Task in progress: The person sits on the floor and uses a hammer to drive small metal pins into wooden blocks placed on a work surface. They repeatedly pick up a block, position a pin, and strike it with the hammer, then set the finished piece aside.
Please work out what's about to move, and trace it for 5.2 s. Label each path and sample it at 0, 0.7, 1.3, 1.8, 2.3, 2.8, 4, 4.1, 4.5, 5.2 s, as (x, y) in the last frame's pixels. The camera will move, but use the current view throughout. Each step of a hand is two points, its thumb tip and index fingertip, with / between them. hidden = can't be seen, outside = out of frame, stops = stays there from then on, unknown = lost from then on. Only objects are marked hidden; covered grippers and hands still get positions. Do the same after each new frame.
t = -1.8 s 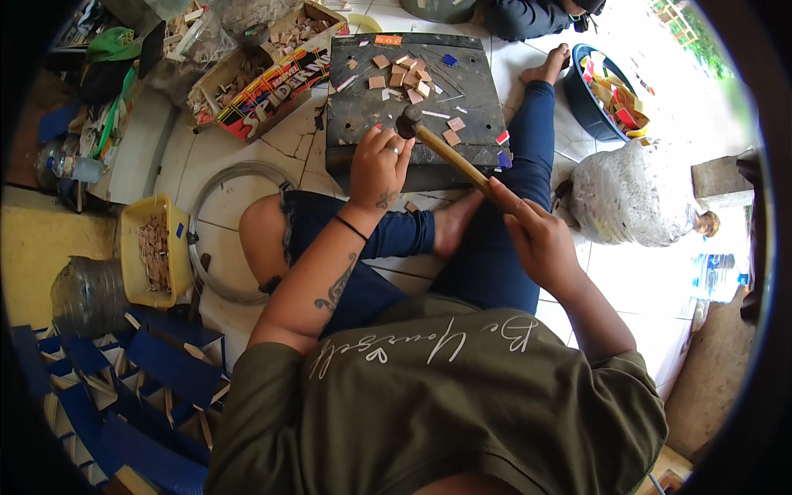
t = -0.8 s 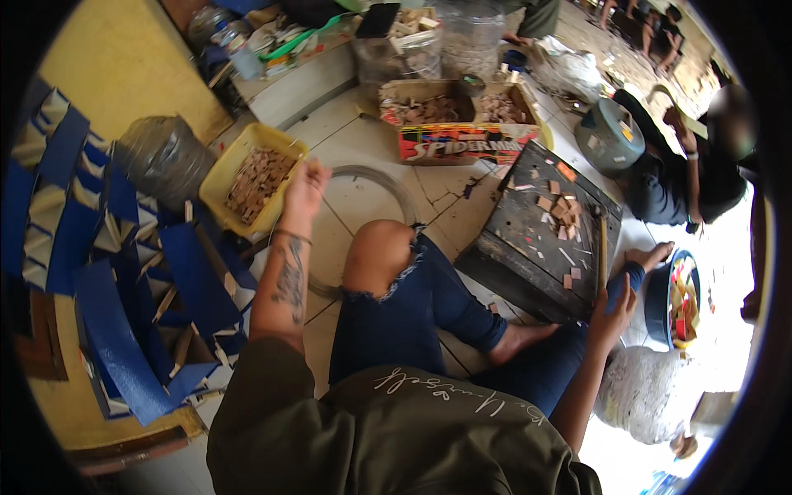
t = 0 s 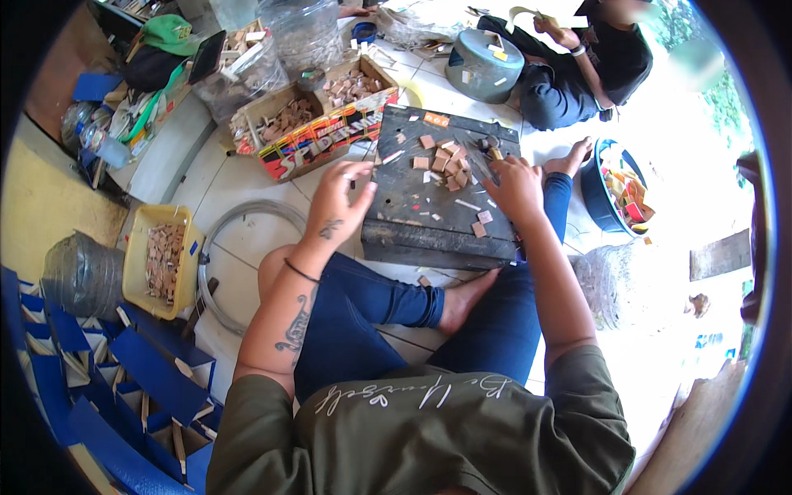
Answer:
small wooden block: hidden (440, 221) (445, 231) (444, 231) (444, 231) (449, 227) stops
thin metal pin: hidden (479, 191) (453, 228) (448, 226) (446, 225) (456, 225) stops
left hand: (372, 185)/(370, 163) (438, 224)/(435, 215) (440, 238)/(437, 229) (441, 236)/(437, 230) (444, 236)/(439, 229) (452, 232)/(446, 228) stops
right hand: (486, 183)/(493, 168) (488, 180)/(482, 171) (455, 223)/(459, 220) (452, 226)/(457, 223) (451, 225)/(455, 220) (458, 228)/(461, 212) (463, 227)/(470, 222) (465, 227)/(472, 221) (464, 226)/(467, 222) (459, 224)/(464, 220)

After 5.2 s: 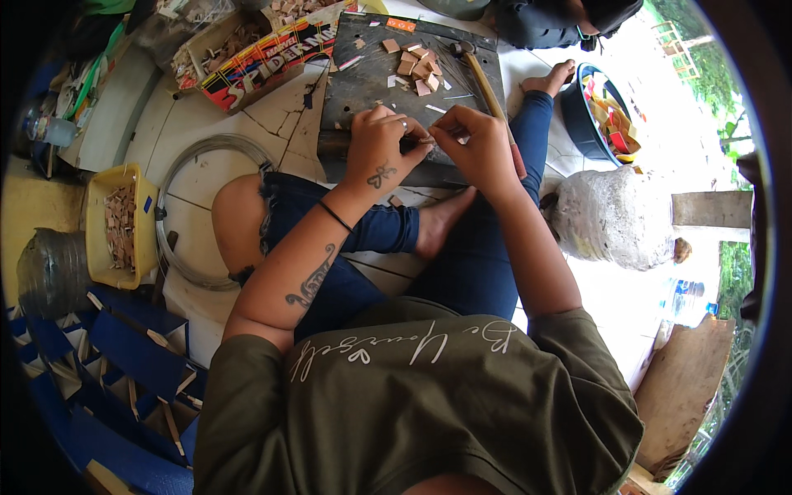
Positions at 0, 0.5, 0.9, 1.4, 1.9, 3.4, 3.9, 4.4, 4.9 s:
hammer with wooden handle: (494, 105) (493, 105) (510, 123) (500, 173) (500, 171) (511, 145) stops
small wooden block: (427, 140) (433, 133) (431, 133) (429, 133) (428, 133) (436, 205) (437, 172) (455, 191) (464, 167)
thin metal pin: (431, 135) hidden hidden hidden hidden (442, 201) (445, 168) hidden hidden
left hand: (429, 146)/(421, 141) (437, 136)/(427, 139) (434, 136)/(423, 140) (433, 137)/(422, 139) (434, 138)/(421, 140) (426, 191)/(418, 236) (439, 168)/(441, 181) (442, 180)/(427, 220) (461, 170)/(462, 188)
right hand: (433, 132)/(437, 128) (491, 129)/(509, 110) (522, 177)/(516, 149) (523, 237)/(526, 190) (523, 232)/(525, 187) (447, 187)/(441, 193) (449, 164)/(459, 168) (465, 181)/(461, 182) (474, 158)/(477, 163)

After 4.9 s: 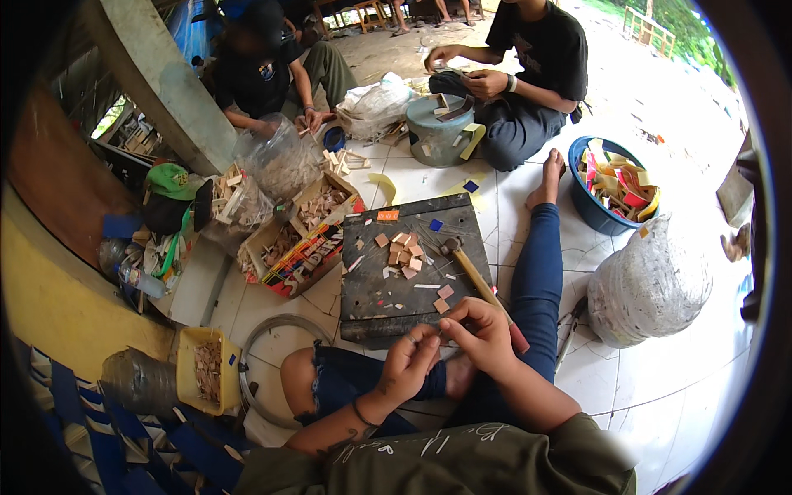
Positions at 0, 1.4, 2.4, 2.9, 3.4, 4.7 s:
hammer with wooden handle: (485, 291) (437, 342) (466, 308) (430, 293) (435, 285) (451, 332)
small wooden block: (438, 332) (407, 346) (405, 318) (426, 345) (431, 348) (414, 336)
thin metal pin: hidden (406, 330) (401, 298) (429, 343) (438, 345) (414, 320)
left hand: (434, 335)/(441, 348) (401, 331)/(413, 339) (404, 315)/(410, 314) (428, 350)/(435, 348) (430, 350)/(435, 352) (415, 333)/(416, 340)
right hand: (437, 325)/(445, 327) (463, 368)/(452, 336) (483, 341)/(484, 312) (426, 345)/(437, 310) (431, 336)/(441, 301) (473, 360)/(466, 329)

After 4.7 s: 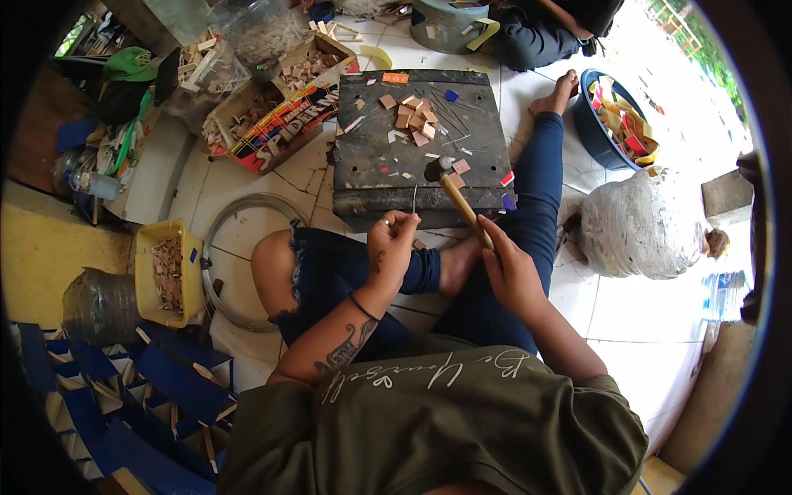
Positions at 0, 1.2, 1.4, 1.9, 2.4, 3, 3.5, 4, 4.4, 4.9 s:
hammer with wooden handle: (469, 214) (458, 224) (451, 228) (454, 221) (457, 210) (499, 148) (505, 162) stops
small wooden block: (413, 218) (414, 219) (414, 219) (412, 221) (409, 223) (409, 227) (424, 231) (419, 192) stops
thin metal pin: (415, 199) (414, 203) (414, 208) (413, 205) (410, 205) (413, 206) (438, 214) (431, 188) (425, 188) (423, 187)
left hand: (415, 214)/(415, 223) (415, 213)/(414, 221) (415, 213)/(413, 222) (414, 215)/(412, 224) (411, 219)/(406, 228) (412, 224)/(411, 233) (422, 236)/(423, 232) (420, 197)/(418, 187) stops
right hand: (485, 251)/(482, 213) (482, 266)/(470, 227) (479, 270)/(466, 229) (478, 263)/(468, 220) (476, 248)/(472, 204) (499, 183)/(500, 156) (440, 200)/(436, 201) (442, 188)/(447, 185) (431, 185)/(436, 180) (428, 183)/(432, 180)

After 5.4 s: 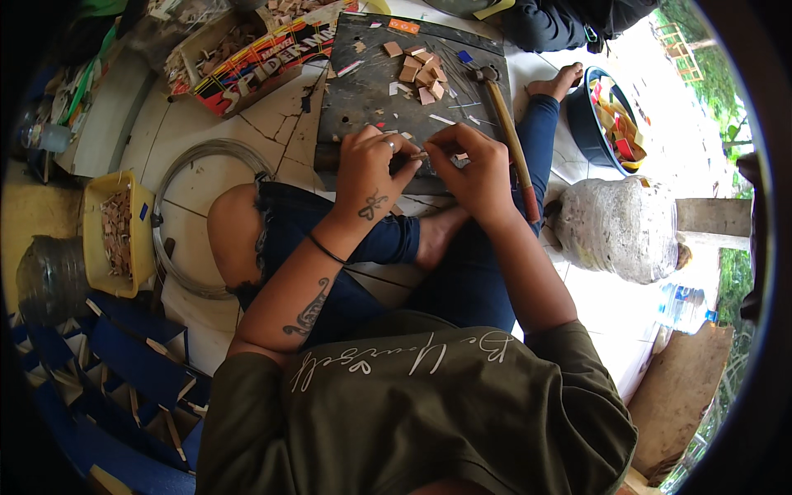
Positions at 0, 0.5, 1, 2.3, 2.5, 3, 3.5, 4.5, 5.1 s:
hammer with wooden handle: (512, 139) (512, 139) (511, 135) (502, 189) (496, 191) (495, 191) (500, 186) (512, 121) (500, 64)
small wooden block: (417, 156) (416, 153) (423, 144) (422, 146) (421, 146) (421, 146) (420, 147) (209, 165) hidden
left hand: (417, 162)/(414, 157) (420, 159)/(414, 157) (426, 148)/(417, 153) (422, 148)/(416, 151) (423, 150)/(416, 153) (422, 149)/(415, 153) (420, 147)/(414, 150) (190, 168)/(194, 166) (129, 183)/(123, 180)
right hand: (430, 149)/(435, 144) (424, 152)/(430, 144) (508, 166)/(524, 140) (522, 254)/(522, 213) (523, 255)/(519, 216) (520, 250)/(518, 209) (521, 246)/(520, 204) (514, 153)/(525, 128) (470, 109)/(477, 88)

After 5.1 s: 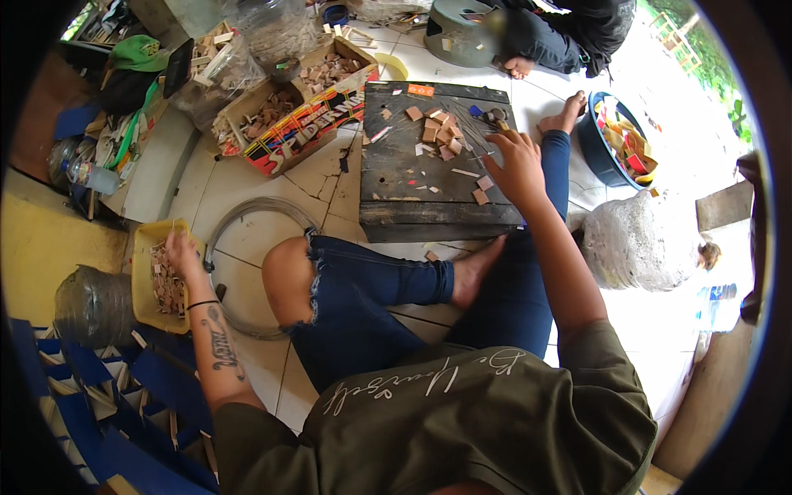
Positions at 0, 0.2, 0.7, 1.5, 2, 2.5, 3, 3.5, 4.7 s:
hammer with wooden handle: (504, 126) (504, 126) (504, 126) (504, 126) (504, 126) (504, 126) (526, 166) (511, 233) (513, 228)
small wooden block: hidden hidden (429, 126) (442, 204) (443, 204) (442, 196) stops
thin metal pin: hidden hidden (475, 139) (450, 200) (445, 198) (444, 192) hidden hidden hidden
left hand: (181, 231)/(174, 227) (284, 170)/(276, 153) (426, 140)/(429, 127) (442, 210)/(436, 204) (444, 209)/(437, 205) (447, 202)/(442, 201) stops
right hand: (486, 157)/(489, 138) (472, 139)/(479, 134) (477, 134)/(478, 129) (454, 198)/(458, 194) (451, 198)/(454, 193) (449, 197)/(455, 185) (542, 207)/(542, 180) (540, 287)/(535, 250) (539, 283)/(533, 249)

